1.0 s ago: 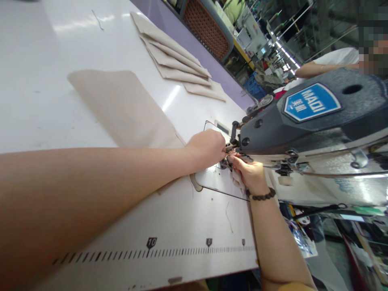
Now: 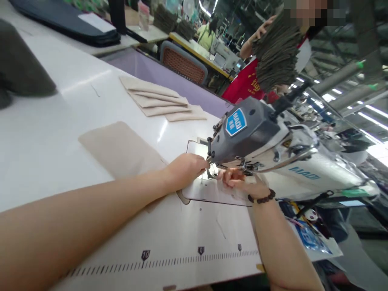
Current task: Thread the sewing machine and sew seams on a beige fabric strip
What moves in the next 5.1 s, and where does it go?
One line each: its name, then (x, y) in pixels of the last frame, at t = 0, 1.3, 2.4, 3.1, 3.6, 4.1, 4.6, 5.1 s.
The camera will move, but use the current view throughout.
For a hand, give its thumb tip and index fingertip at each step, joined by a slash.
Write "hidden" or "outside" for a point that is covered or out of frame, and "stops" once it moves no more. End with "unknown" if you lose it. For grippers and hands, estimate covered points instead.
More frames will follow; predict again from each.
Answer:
beige fabric strip: (124, 155) (146, 193) (150, 185) (152, 185) (151, 183) (158, 183) (162, 170) (165, 159)
left hand: (205, 170)/(207, 173) (195, 209)/(197, 199) (205, 198)/(204, 179) (204, 197)/(203, 175) (205, 198)/(202, 176) (202, 206)/(197, 208) (196, 193)/(196, 194) (198, 183)/(200, 179)
right hand: (223, 183)/(227, 186) (217, 193)/(207, 191) (214, 186)/(206, 178) (213, 187)/(207, 178) (214, 187)/(207, 179) (214, 201)/(212, 205) (213, 191)/(207, 192) (214, 187)/(206, 178)

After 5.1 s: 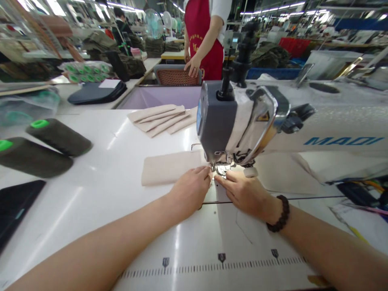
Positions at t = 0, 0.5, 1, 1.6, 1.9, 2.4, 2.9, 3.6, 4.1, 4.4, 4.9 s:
beige fabric strip: (177, 167) (177, 160) (177, 160) (154, 158) (193, 194) (198, 176) (202, 167) (203, 164) (203, 163) (202, 165) (201, 166)
left hand: (208, 184)/(212, 179) (210, 178)/(212, 173) (207, 177)/(209, 171) (138, 140)/(154, 131) (169, 186)/(174, 170) (210, 199)/(210, 189) (209, 188)/(211, 176) (209, 182)/(212, 173) (208, 182)/(211, 176) (212, 197)/(210, 195) (214, 194)/(210, 197)
right hand: (227, 184)/(215, 177) (227, 185)/(216, 179) (227, 185)/(215, 179) (228, 190)/(219, 185) (228, 192)/(220, 188) (227, 197)/(221, 195) (228, 190)/(217, 184) (229, 188)/(215, 178) (230, 189)/(216, 180) (231, 197)/(220, 198) (229, 199)/(217, 195)

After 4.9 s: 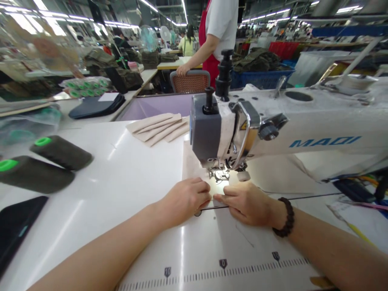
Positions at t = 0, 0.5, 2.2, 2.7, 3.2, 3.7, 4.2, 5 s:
beige fabric strip: (199, 172) (198, 169) (174, 198) (176, 189) (176, 175) (173, 168) (174, 169) (161, 147)
beige fabric strip: (278, 176) (278, 176) (278, 176) (278, 176) (278, 176) (278, 176) (278, 176) (266, 173)
left hand: (212, 200)/(209, 203) (209, 193)/(211, 194) (208, 214)/(208, 222) unknown
right hand: (227, 204)/(216, 201) (227, 196)/(214, 190) (226, 208)/(223, 211) (225, 203)/(220, 204) (227, 191)/(213, 184) (228, 191)/(213, 184) (228, 190)/(213, 183) (269, 184)/(268, 190)

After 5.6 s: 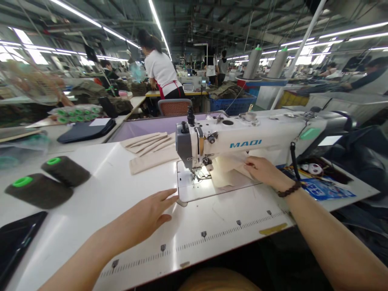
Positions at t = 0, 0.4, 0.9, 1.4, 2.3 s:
beige fabric strip: (233, 170) (244, 166) (218, 220) (177, 209) (172, 207)
left hand: (168, 213)/(180, 197) (187, 212)/(200, 185) (198, 229)/(207, 228) (154, 227)/(160, 230) (142, 221)/(147, 203)
right hand: (247, 166)/(247, 170) (264, 171)/(264, 177) (239, 203)/(229, 199) (228, 223)/(216, 197) (205, 205)/(202, 202)

